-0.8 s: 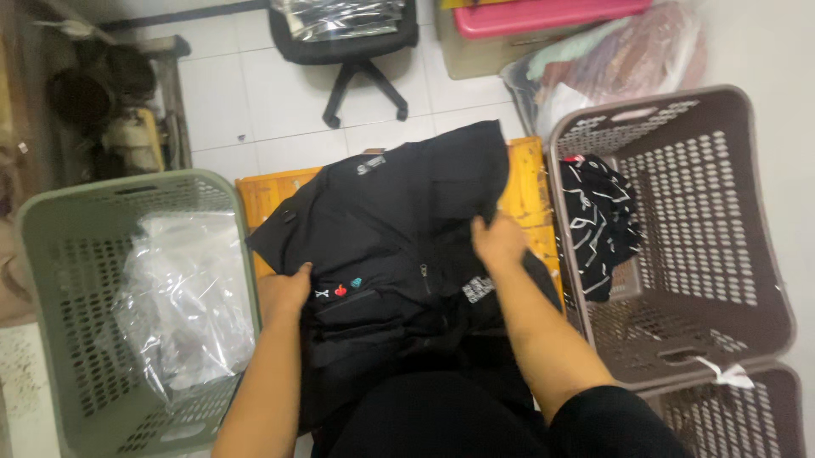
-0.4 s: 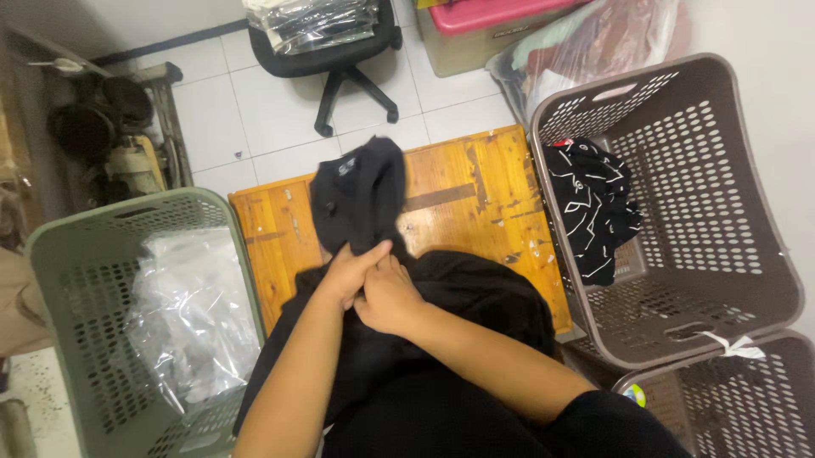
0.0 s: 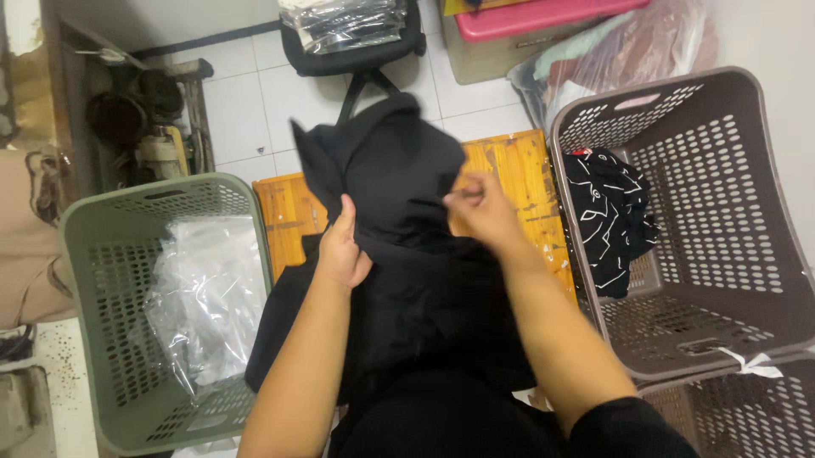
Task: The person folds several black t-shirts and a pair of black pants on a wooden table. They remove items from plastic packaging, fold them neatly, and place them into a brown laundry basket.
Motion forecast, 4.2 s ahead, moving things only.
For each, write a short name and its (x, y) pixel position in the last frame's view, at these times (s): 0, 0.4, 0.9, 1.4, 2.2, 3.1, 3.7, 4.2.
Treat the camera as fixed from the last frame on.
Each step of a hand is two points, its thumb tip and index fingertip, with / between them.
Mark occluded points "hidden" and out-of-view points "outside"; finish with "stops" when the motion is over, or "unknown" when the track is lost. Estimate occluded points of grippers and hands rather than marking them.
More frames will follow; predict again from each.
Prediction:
black garment with small printed logos: (388, 254) (422, 137) (429, 243) (429, 236) (433, 234) (736, 175) (653, 231) (674, 223)
left hand: (343, 198)/(372, 186) (254, 127)/(329, 78) (349, 178)/(322, 189) (398, 304)/(374, 262) (406, 267)/(413, 242) (653, 245)/(680, 213) (599, 194)/(590, 185) (485, 313)/(501, 279)
right hand: (446, 200)/(467, 178) (475, 206)/(469, 169) (437, 188)/(445, 185) (478, 254)/(482, 224) (390, 283)/(423, 278) (634, 271)/outside (610, 271)/(644, 263) (572, 280)/(579, 271)

